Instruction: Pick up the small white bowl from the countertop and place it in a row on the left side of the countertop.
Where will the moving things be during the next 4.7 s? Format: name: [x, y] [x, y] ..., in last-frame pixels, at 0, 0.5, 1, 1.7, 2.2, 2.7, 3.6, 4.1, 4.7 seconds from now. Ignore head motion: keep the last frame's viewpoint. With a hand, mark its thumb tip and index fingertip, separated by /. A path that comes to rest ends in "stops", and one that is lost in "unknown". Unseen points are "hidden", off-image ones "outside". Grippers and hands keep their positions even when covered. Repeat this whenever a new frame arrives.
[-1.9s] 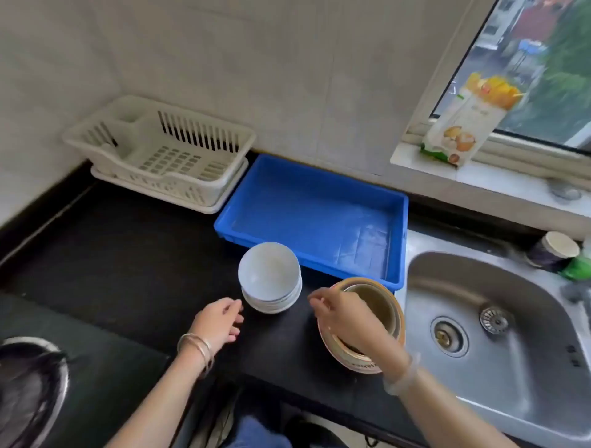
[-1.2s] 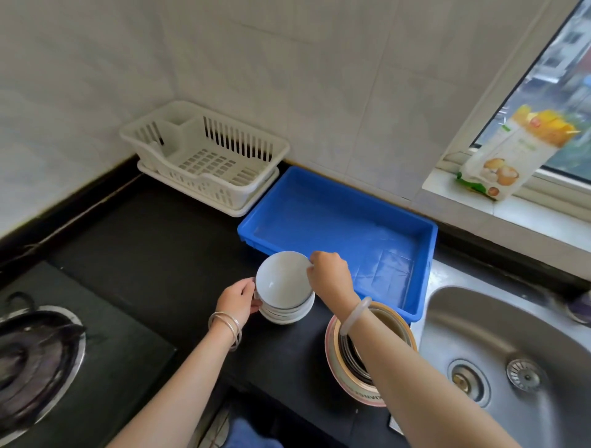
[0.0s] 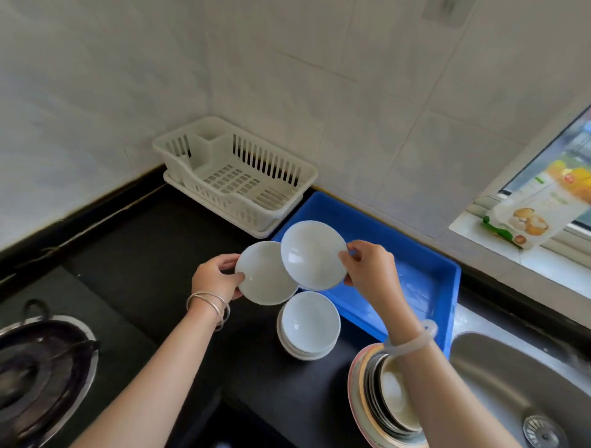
small white bowl: [314, 255] [204, 220] [169, 209] [164, 207] [153, 195] stops
small white bowl: [264, 273] [146, 240] [115, 228] [115, 226] [109, 219] stops
small white bowl: [310, 321] [310, 321] [310, 321] [310, 321] [310, 321] [310, 321] [310, 321] [310, 320] [339, 309]
left hand: [242, 275]/[244, 255] [127, 253]/[118, 239] [101, 241]/[90, 235] [105, 239]/[102, 240] [105, 232]/[101, 235] [109, 234]/[100, 233] [288, 306]/[288, 301] [286, 310]/[284, 304] [285, 318]/[288, 306]
right hand: [348, 252]/[342, 261] [228, 217]/[227, 219] [189, 208]/[188, 211] [176, 211]/[179, 211] [162, 200]/[169, 201] [162, 195]/[170, 201] [330, 306]/[332, 300] [340, 306]/[341, 304] [365, 302]/[364, 293]

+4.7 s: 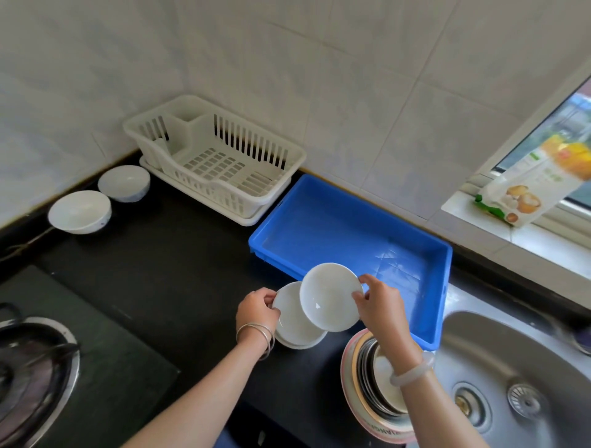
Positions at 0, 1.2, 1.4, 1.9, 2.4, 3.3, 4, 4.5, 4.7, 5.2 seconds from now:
small white bowl: [331, 297] [179, 214] [171, 210] [165, 209] [164, 208] [158, 203] stops
small white bowl: [294, 315] [125, 249] [115, 243] [121, 241] [123, 242] [120, 238] stops
small white bowl: hidden [303, 319] [303, 319] [303, 319] [303, 319] [303, 319] [303, 319] [298, 316] [300, 314] [305, 295]
left hand: [275, 308]/[278, 295] [98, 264]/[90, 254] [92, 258]/[82, 250] [99, 255]/[89, 248] [107, 254]/[105, 255] [108, 254]/[108, 250] [244, 283]/[244, 275] [273, 319]/[269, 304] [273, 321]/[273, 309] [255, 317]/[254, 304]
right hand: [357, 289]/[356, 279] [197, 215]/[200, 209] [189, 212]/[193, 207] [184, 213]/[186, 209] [181, 213]/[187, 212] [176, 203]/[184, 208] [305, 272]/[302, 268] [326, 308]/[329, 308] [332, 301]/[332, 299] [334, 288]/[328, 284]

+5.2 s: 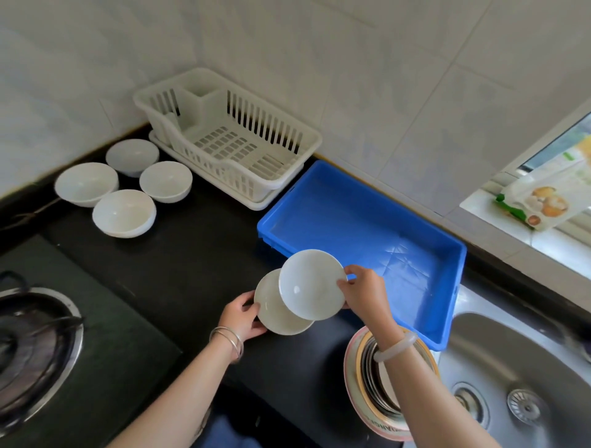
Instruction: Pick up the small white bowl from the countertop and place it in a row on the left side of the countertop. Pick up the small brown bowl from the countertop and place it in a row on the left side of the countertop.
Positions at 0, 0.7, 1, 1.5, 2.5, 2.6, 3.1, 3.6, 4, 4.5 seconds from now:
small white bowl: [312, 285] [227, 215] [216, 211] [208, 208] stops
white bowl with dark marking: [276, 309] [168, 255] [162, 249] [161, 243] stops
small brown bowl: [411, 368] [411, 368] [411, 368] [411, 368] [411, 368] [411, 368] [411, 368] [408, 379] [421, 379] [447, 363]
left hand: [261, 303]/[260, 290] [141, 274]/[136, 265] [139, 267]/[134, 260] [141, 263]/[134, 256] [238, 288]/[241, 281] [276, 300]/[278, 293] [385, 354]/[381, 339] [378, 358]/[380, 343] [376, 352]/[379, 343] [371, 340]/[379, 335]
right hand: [343, 281]/[337, 276] [247, 217]/[246, 212] [235, 215]/[235, 211] [226, 214]/[228, 210] [296, 241]/[289, 245] [331, 265]/[324, 267] [424, 368]/[429, 366] [430, 360]/[435, 364] [442, 368]/[448, 373] [464, 359]/[467, 360]

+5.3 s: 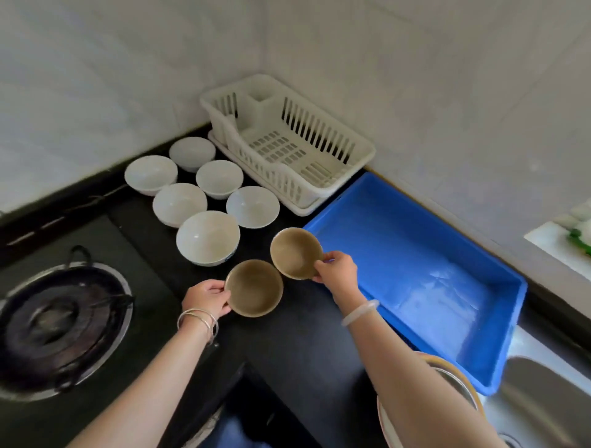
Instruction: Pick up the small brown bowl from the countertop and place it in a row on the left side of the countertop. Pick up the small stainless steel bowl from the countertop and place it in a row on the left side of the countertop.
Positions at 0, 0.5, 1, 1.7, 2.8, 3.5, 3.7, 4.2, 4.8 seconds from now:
small brown bowl: [296, 253] [275, 248] stops
small brown bowl: [253, 288] [239, 285] stops
small stainless steel bowl: hidden hidden hidden hidden [466, 418] [497, 415] [481, 384] [351, 305] [313, 289]
small stainless steel bowl: hidden hidden hidden hidden hidden [430, 406] [408, 366] [300, 336] [272, 330]
left hand: [229, 293]/[231, 285] [215, 287]/[215, 281] [214, 284]/[214, 279] [225, 285]/[225, 272] [414, 378]/[413, 364] [418, 367]/[423, 370] [388, 343]/[393, 342] [273, 330]/[272, 322] [245, 327]/[246, 321]
right hand: [319, 265]/[317, 262] [297, 258]/[294, 254] [295, 255]/[296, 250] [317, 259]/[311, 260] [499, 420]/[500, 424] [527, 422]/[519, 413] [508, 392]/[505, 384] [377, 316]/[375, 311] [335, 298]/[335, 295]

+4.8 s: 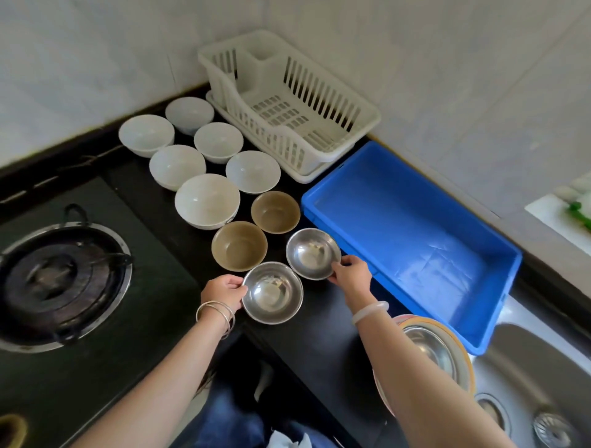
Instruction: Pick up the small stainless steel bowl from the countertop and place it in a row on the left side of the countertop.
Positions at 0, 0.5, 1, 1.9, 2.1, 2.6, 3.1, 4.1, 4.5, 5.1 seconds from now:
small stainless steel bowl: [430, 353] [430, 353] [430, 353] [431, 371] [434, 374] [476, 386] [493, 392] [379, 284] [354, 291] [352, 292]
small stainless steel bowl: hidden hidden hidden hidden hidden [415, 371] [426, 369] [340, 336] [322, 346] [316, 346]
left hand: [245, 289]/[246, 284] [244, 285]/[244, 281] [262, 272]/[263, 263] [399, 341]/[407, 334] [401, 342]/[406, 337] [406, 352]/[406, 327] [420, 342]/[421, 336] [315, 321]/[316, 315] [295, 328]/[296, 328] [288, 324]/[287, 332]
right hand: [334, 264]/[335, 261] [330, 258]/[332, 258] [357, 271]/[351, 267] [454, 387]/[464, 383] [462, 393]/[463, 386] [505, 411]/[494, 410] [520, 417]/[510, 410] [405, 298]/[402, 304] [381, 298]/[384, 303] [383, 298]/[382, 301]

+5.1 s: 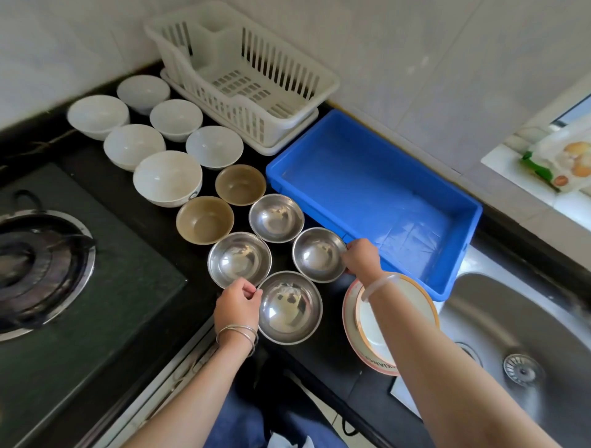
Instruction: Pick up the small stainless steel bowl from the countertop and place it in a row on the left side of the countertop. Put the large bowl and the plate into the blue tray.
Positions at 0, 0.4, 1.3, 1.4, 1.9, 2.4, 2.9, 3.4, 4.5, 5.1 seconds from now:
small stainless steel bowl: [288, 308] [289, 306] [291, 295] stops
large orange-rimmed bowl: [394, 321] [394, 321] [389, 318] [387, 318] [378, 319] [445, 367] [427, 404] [422, 403] [411, 413] [411, 413]
pink-rimmed elephant plate: [359, 345] [359, 345] [359, 345] [359, 345] [359, 345] [359, 345] [359, 345] [359, 345] [387, 308] [372, 191]
left hand: [258, 289]/[257, 296] [257, 289]/[258, 292] [362, 299]/[359, 286] [359, 298]/[358, 286] [360, 286]/[364, 281] [435, 323]/[444, 319] [437, 367]/[443, 363] [439, 364]/[441, 355] [358, 273]/[362, 267] [334, 184]/[334, 183]
right hand: [352, 258]/[350, 260] [349, 256]/[346, 260] [437, 324]/[432, 318] [436, 328]/[429, 323] [428, 341]/[415, 351] [518, 418]/[502, 416] outside outside [434, 314]/[427, 318] [406, 214]/[400, 215]

